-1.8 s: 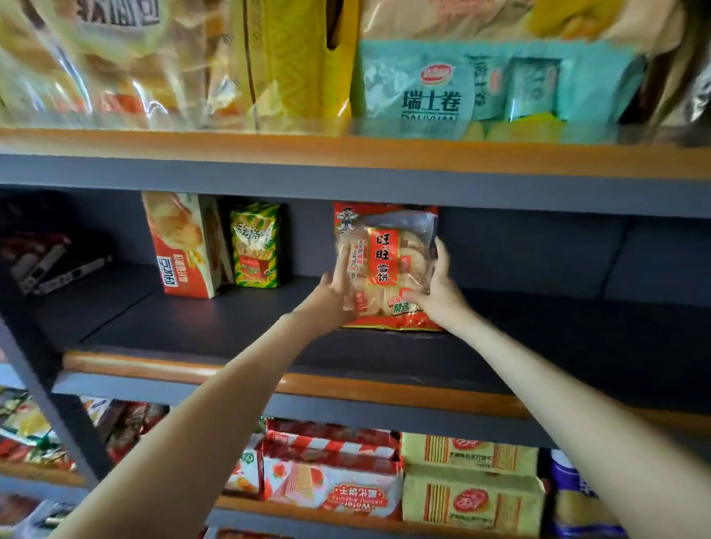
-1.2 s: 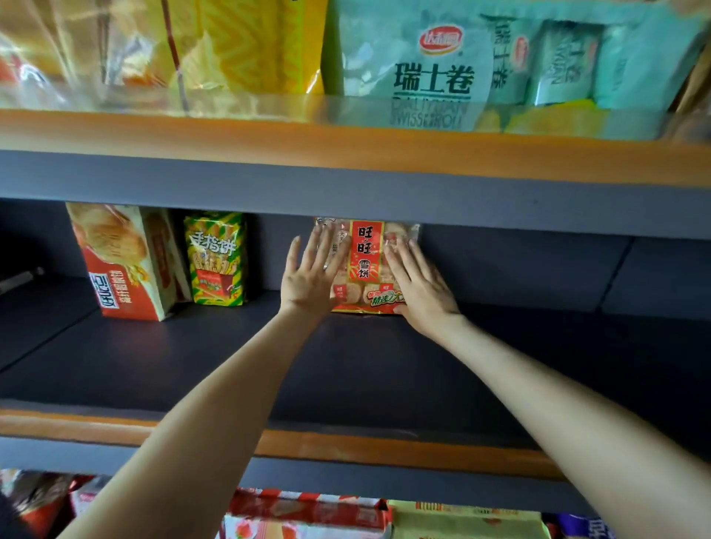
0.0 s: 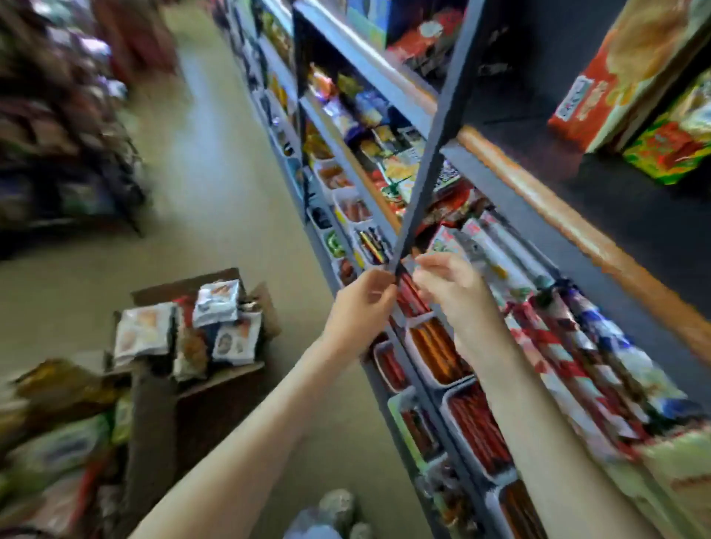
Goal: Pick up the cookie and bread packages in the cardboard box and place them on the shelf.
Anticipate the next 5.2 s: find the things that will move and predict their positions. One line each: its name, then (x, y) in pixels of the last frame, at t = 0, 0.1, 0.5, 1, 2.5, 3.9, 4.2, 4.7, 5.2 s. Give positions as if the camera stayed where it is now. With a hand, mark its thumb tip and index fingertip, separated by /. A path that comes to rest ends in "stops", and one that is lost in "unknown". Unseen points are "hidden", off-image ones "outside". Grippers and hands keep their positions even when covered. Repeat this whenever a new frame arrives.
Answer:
red snow rice cracker bag: hidden outside outside outside (18, 424) outside outside outside outside
red snow rice cracker bag: (50, 511) (50, 511) (50, 511) outside outside stops
left hand: (393, 283)/(394, 280) (323, 326)/(323, 322) outside outside outside outside outside outside outside
right hand: (414, 274)/(415, 264) (344, 311)/(342, 300) (134, 465)/(139, 436) outside/(15, 500) (9, 425)/(36, 369) outside outside outside outside

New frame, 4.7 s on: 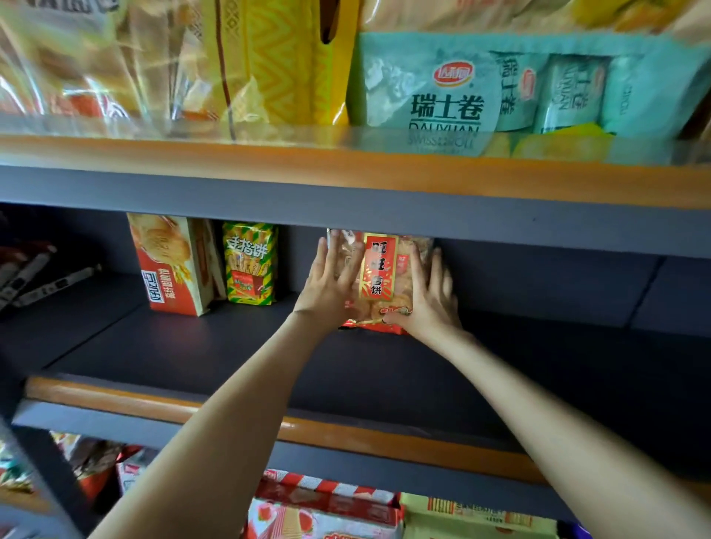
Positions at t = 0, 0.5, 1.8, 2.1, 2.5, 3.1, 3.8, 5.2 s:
red snow rice cracker bag: hidden hidden hidden hidden hidden hidden (238, 462) (359, 285)
left hand: (365, 306)/(356, 240) (315, 380)/(316, 354) unknown
right hand: (379, 315)/(417, 243) (342, 400)/(350, 352) unknown

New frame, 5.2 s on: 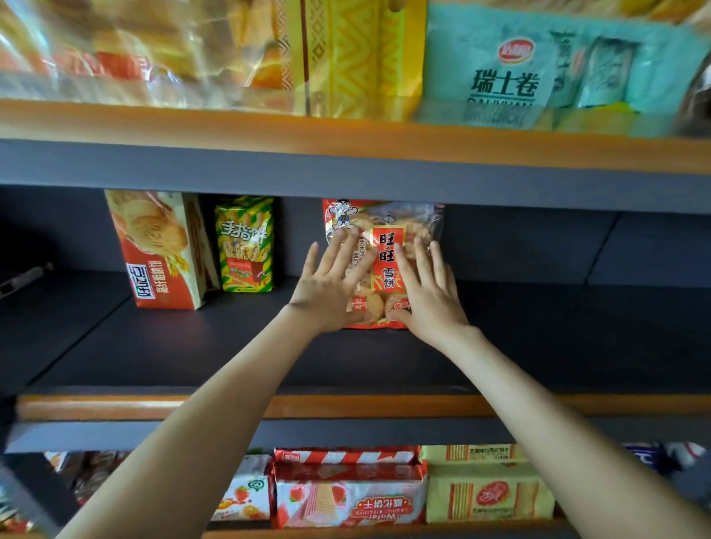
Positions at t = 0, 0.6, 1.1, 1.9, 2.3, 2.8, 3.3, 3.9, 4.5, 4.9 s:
red snow rice cracker bag: (383, 262) (398, 248) stops
left hand: (377, 309)/(374, 241) (345, 336)/(338, 312) outside unknown
right hand: (386, 309)/(402, 240) (361, 336)/(352, 304) outside unknown

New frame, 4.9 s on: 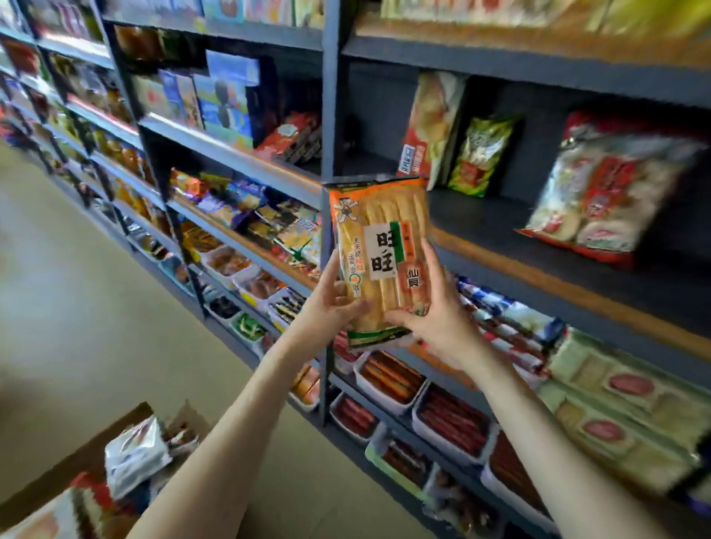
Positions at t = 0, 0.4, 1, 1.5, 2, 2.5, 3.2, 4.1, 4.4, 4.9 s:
red snow rice cracker bag: (605, 187) (605, 187) (605, 187) (611, 192) (605, 185) (605, 185) (621, 189) stops
orange and green senbei cracker pack: (381, 260) (628, 256) outside outside outside outside outside stops
left hand: (371, 300)/(347, 242) (572, 301)/(577, 232) outside (604, 253)/(658, 189) (605, 248)/(649, 179) (609, 246)/(649, 169) (635, 267)/(616, 244) outside outside outside
right hand: (384, 313)/(423, 236) (588, 320)/(686, 239) outside outside (685, 256)/outside (678, 250)/outside (667, 274)/(660, 258) outside outside outside

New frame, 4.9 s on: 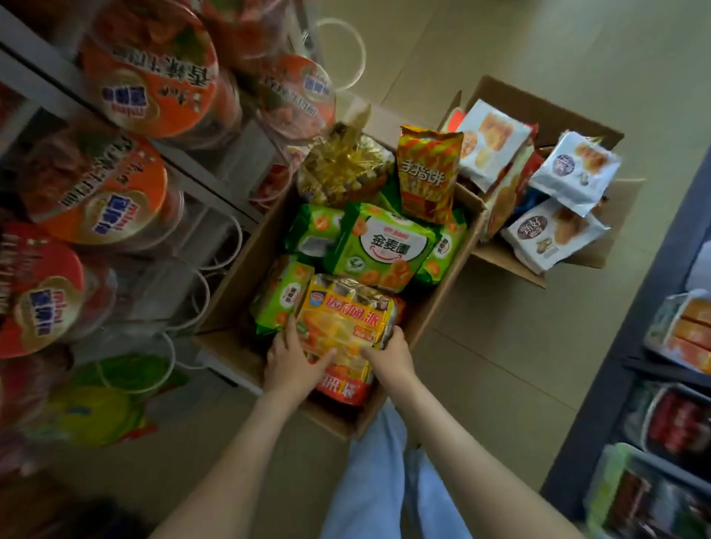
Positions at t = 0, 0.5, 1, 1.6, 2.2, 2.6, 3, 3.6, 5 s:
yellow Daliyuan egg pie pack: (344, 333) (342, 330) (355, 337) (534, 421) hidden hidden hidden hidden hidden
left hand: (336, 349)/(286, 312) (340, 342)/(288, 298) (349, 341)/(305, 295) (564, 430)/(462, 306) unknown
right hand: (357, 348)/(380, 329) (339, 340)/(399, 316) (373, 330)/(419, 300) (586, 424)/(609, 375) unknown

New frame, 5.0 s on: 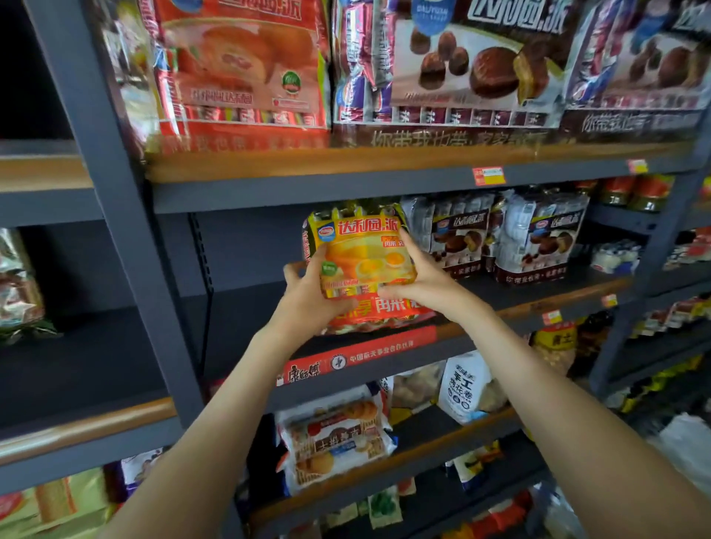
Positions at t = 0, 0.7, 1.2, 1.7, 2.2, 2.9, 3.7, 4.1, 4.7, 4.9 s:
yellow Daliyuan egg pie pack: (366, 264) (348, 250) (351, 238) (347, 247) (347, 247) (347, 247) hidden hidden hidden hidden
left hand: (356, 299)/(325, 239) (353, 301)/(344, 237) (339, 271)/(345, 231) (346, 299)/(333, 272) (358, 362)/(345, 331) outside unknown
right hand: (376, 289)/(399, 227) (367, 290)/(386, 224) (378, 271)/(378, 228) (381, 291)/(382, 251) (392, 339)/(389, 326) outside unknown

